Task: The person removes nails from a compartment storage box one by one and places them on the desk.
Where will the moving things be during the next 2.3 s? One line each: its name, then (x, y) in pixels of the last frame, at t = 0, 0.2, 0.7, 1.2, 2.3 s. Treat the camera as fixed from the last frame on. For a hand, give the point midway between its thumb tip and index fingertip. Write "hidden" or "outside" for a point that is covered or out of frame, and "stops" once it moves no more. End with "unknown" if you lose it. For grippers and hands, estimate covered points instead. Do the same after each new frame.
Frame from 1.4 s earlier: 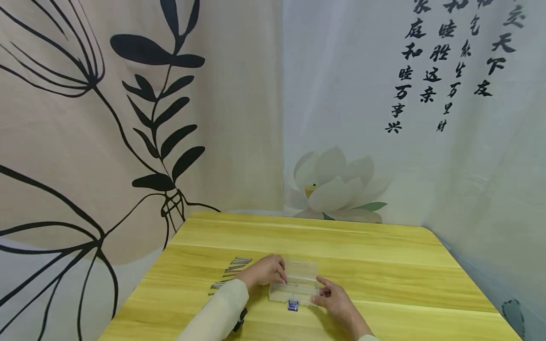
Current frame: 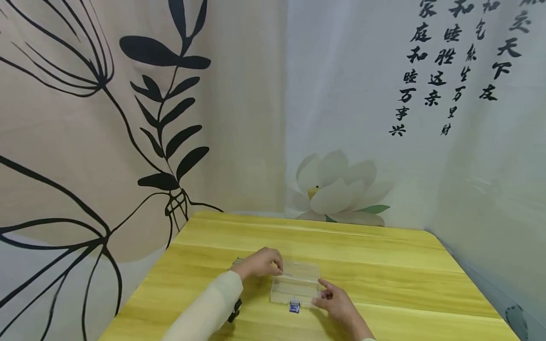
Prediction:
thin metal nail: (287, 275) (267, 266) (225, 278) (220, 295) (219, 298)
left hand: (276, 273) (258, 266) (218, 279) (210, 294) (212, 294)

